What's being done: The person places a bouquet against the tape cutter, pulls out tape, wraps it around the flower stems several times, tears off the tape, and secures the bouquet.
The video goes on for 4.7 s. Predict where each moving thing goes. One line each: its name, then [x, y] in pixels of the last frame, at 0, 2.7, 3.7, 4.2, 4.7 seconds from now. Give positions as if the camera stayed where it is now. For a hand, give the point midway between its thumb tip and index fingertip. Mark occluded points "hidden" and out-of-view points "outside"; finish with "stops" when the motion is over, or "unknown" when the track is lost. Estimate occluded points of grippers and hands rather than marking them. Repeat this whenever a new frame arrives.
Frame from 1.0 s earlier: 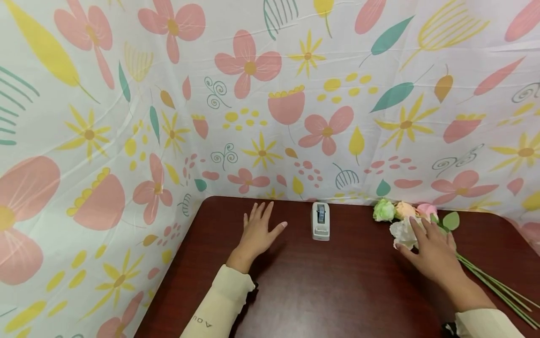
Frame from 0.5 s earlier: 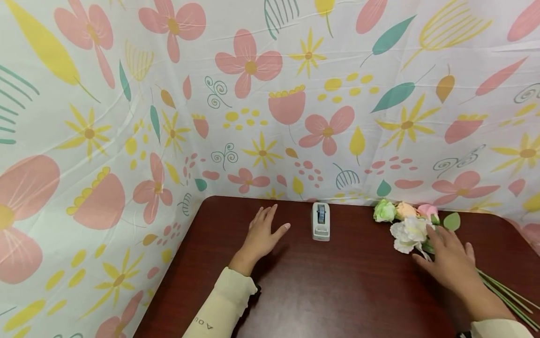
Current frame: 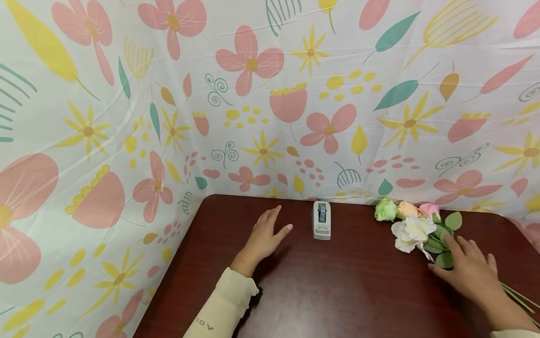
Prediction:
bouquet of artificial flowers: [429, 235] hidden hidden hidden [433, 224]
left hand: [295, 215] [319, 232] [325, 235] [332, 237] [342, 239]

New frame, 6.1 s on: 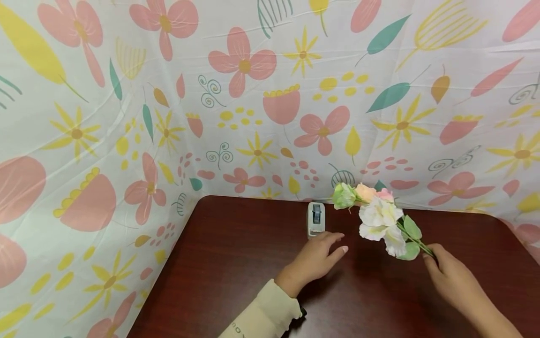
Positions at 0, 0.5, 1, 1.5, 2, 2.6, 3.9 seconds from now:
bouquet of artificial flowers: [391, 224] [376, 225] [362, 223] [346, 223] [332, 221] [320, 217] [302, 209]
left hand: [355, 242] [362, 248] [366, 245] [356, 237] [349, 233] [355, 224] [334, 218]
right hand: [432, 254] [414, 253] [399, 248] [383, 246] [368, 247] [348, 246] [340, 247]

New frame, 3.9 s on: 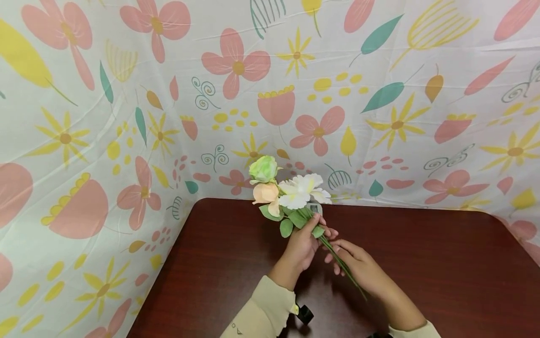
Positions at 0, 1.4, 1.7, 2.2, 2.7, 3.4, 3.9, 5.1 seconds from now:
left hand: [331, 219] [315, 211] [314, 211] [316, 210] [318, 214] [321, 219] [319, 217] [319, 210]

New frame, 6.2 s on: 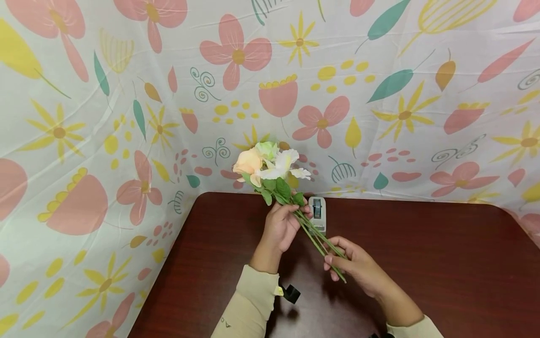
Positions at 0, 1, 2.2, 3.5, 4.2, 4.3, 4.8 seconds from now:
bouquet of artificial flowers: [284, 192] [286, 194] [289, 192] [277, 211] [273, 217] [273, 218] [270, 225]
left hand: [307, 200] [308, 205] [319, 205] [338, 225] [320, 234] [319, 236] [322, 242]
right hand: [332, 254] [326, 245] [325, 230] [327, 240] stops

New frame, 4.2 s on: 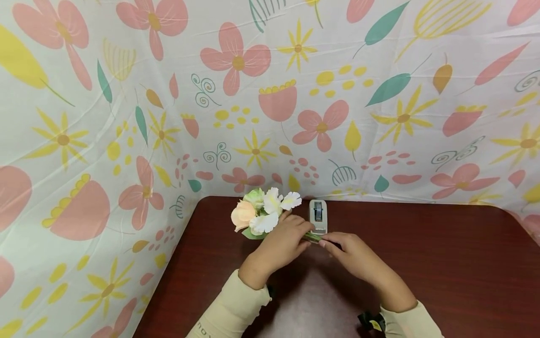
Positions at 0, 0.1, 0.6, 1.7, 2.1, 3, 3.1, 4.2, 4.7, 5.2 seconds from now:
bouquet of artificial flowers: [274, 221] [274, 222] [271, 229] [282, 241] [283, 246] [284, 250] [284, 251] [279, 240] [281, 242] [284, 241]
left hand: [321, 237] [320, 240] [323, 245] [316, 245] [316, 246] [318, 252] [317, 253] [326, 249] [321, 242] [324, 239]

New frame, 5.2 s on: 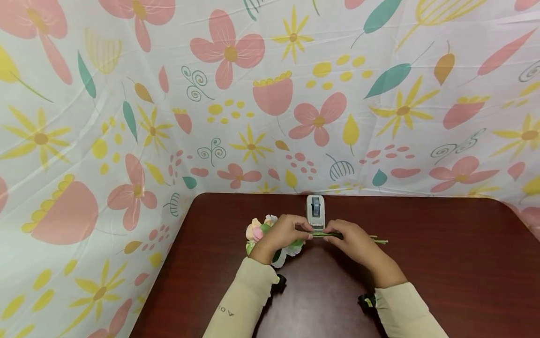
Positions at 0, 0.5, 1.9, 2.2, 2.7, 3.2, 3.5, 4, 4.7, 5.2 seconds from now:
right hand: [332, 238] [332, 236] [331, 223] [328, 222] [326, 222] [326, 222] [326, 221] [326, 220] [327, 216] [330, 212]

